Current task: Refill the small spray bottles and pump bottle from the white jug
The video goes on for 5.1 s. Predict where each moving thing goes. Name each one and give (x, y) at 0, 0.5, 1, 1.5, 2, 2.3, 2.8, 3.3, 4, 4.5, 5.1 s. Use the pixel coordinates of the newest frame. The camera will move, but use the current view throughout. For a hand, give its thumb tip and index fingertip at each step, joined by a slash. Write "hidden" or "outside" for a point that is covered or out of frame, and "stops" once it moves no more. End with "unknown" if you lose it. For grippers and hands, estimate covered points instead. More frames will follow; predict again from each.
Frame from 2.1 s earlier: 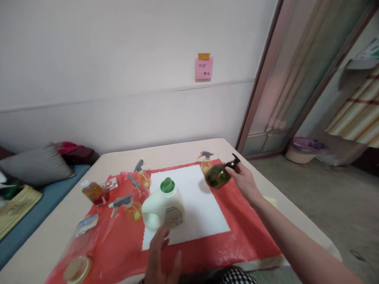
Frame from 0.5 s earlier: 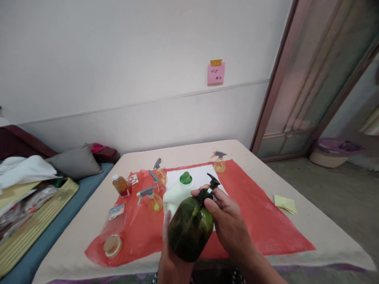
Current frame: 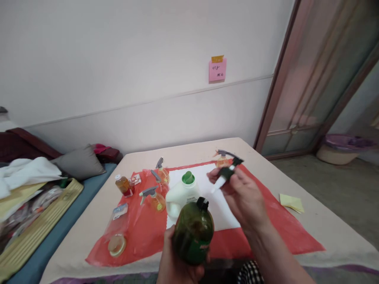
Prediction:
dark green pump bottle: (194, 232) (166, 190) (169, 177) (175, 167) (176, 168) (168, 173) (167, 191) (182, 199) (199, 209) (206, 218) (206, 233)
black pump head with white tube: (229, 170) (240, 185) (246, 189) (251, 191) (251, 190) (242, 187) (219, 181) (207, 189) (221, 191) (224, 195) (215, 210)
left hand: (178, 222)/(197, 231) (162, 191)/(154, 187) (168, 178)/(159, 164) (178, 170)/(167, 150) (179, 169)/(166, 149) (163, 172)/(153, 163) (156, 188)/(159, 183) (168, 196)/(174, 186) (203, 230)/(180, 202) (207, 240)/(191, 209) (212, 261)/(194, 216)
right hand: (228, 174)/(220, 169) (241, 184)/(238, 179) (244, 189)/(245, 184) (249, 192)/(249, 187) (251, 192)/(250, 185) (241, 189)/(242, 181) (219, 182)/(220, 175) (206, 194)/(204, 181) (219, 188)/(213, 187) (220, 192)/(217, 193) (209, 213)/(211, 207)

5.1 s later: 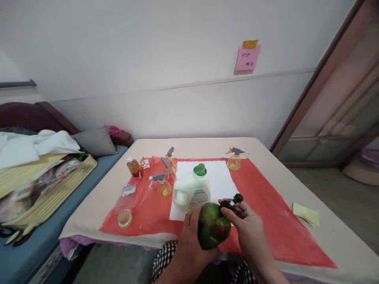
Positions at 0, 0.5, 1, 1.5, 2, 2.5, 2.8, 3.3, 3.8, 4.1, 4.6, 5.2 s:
dark green pump bottle: (213, 225) (212, 227) (195, 222) (164, 202) stops
black pump head with white tube: (228, 205) (210, 210) (197, 216) (162, 196) stops
clear yellow spray bottle: (234, 163) (234, 163) (234, 163) (234, 163) (234, 163) (237, 165) (233, 186) (217, 242) (194, 220) (173, 188) (180, 174) (187, 157)
grey and peach spray head: (236, 151) (236, 151) (236, 151) (236, 151) (236, 151) (247, 149) (260, 160) (249, 208) (265, 181) (297, 188) (302, 202) (306, 208)
left hand: (216, 251)/(202, 207) (210, 250)/(202, 222) (198, 230)/(183, 206) (169, 205)/(157, 196) (169, 216)/(154, 206) unknown
right hand: (221, 206)/(222, 201) (204, 215)/(211, 211) (190, 222)/(197, 204) (218, 210)/(221, 199) unknown

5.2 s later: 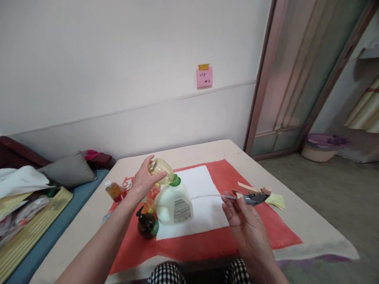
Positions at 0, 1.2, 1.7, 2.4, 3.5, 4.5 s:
clear yellow spray bottle: (162, 171) (151, 184) (157, 201) (175, 213) (197, 227) (210, 234)
grey and peach spray head: (255, 197) (246, 195) (233, 189) (205, 195) (218, 195) (235, 210)
left hand: (166, 172)/(154, 155) (147, 182)/(142, 174) (145, 199)/(149, 192) (165, 209)/(168, 198) (200, 247)/(190, 233) (213, 271)/(194, 227)
right hand: (240, 195)/(235, 193) (231, 194)/(227, 192) (218, 187)/(216, 184) (195, 198)/(190, 193) (208, 198)/(204, 202) (221, 206)/(218, 211)

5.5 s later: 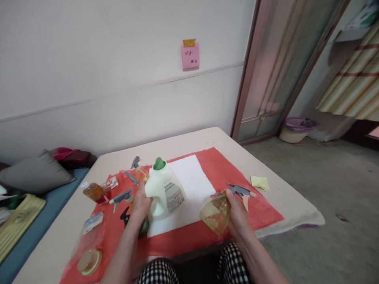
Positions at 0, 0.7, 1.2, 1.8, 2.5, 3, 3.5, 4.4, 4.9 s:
clear yellow spray bottle: (216, 214) (207, 194) (176, 193) (170, 201) (161, 196) (157, 192) (157, 191) (177, 194) (177, 194)
grey and peach spray head: (240, 191) (232, 174) (193, 172) (188, 185) (167, 181) (161, 175) (166, 174) (177, 181) (185, 185)
white jug with green spout: (164, 189) (182, 162) stops
left hand: (150, 193)/(150, 185) (172, 168)/(171, 157) (185, 201)/(175, 178) (182, 212)/(175, 190) (171, 203)/(162, 188) (165, 194)/(155, 186) (161, 191)/(151, 183) (167, 194)/(166, 188) (142, 190)/(153, 205)
right hand: (226, 189)/(222, 193) (217, 174)/(210, 179) (179, 175)/(179, 179) (174, 193)/(175, 186) (169, 200)/(169, 184) (180, 186)/(183, 181) stops

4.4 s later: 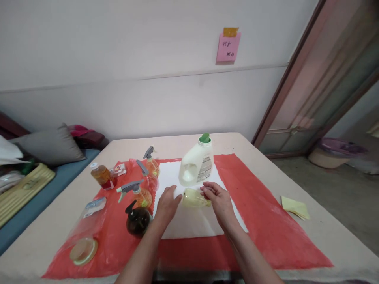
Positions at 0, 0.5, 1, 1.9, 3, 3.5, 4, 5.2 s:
clear yellow spray bottle: (195, 198) (195, 198) (195, 198) (195, 198) (173, 191) (168, 185) (173, 189) (174, 198)
grey and peach spray head: (197, 182) (208, 189) (208, 189) (217, 193) (216, 190) (213, 191) hidden hidden
white jug with green spout: (197, 163) (197, 163) (197, 163) (197, 163) (197, 163) (196, 159) (215, 167) (234, 199)
left hand: (179, 194)/(178, 187) (156, 184)/(165, 205) (156, 180)/(165, 202) (197, 215)/(202, 194) (173, 201)/(171, 183) (172, 194)/(166, 178) (176, 198)/(172, 183) (195, 184)/(195, 186)

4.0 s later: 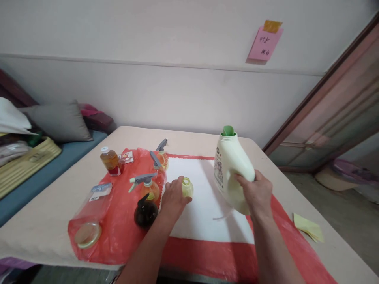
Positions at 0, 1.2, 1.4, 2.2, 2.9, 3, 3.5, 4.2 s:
clear yellow spray bottle: (187, 188) (187, 197) stops
white jug with green spout: (233, 172) (255, 210) (253, 208) (258, 210) (261, 211) stops
left hand: (188, 197)/(184, 181) (214, 187)/(211, 188) (210, 186)/(210, 188) (204, 186)/(209, 188) (203, 186)/(213, 187) stops
right hand: (236, 173)/(241, 174) (258, 201)/(252, 198) (254, 203)/(251, 200) (252, 203)/(245, 202) (249, 200)/(240, 197) stops

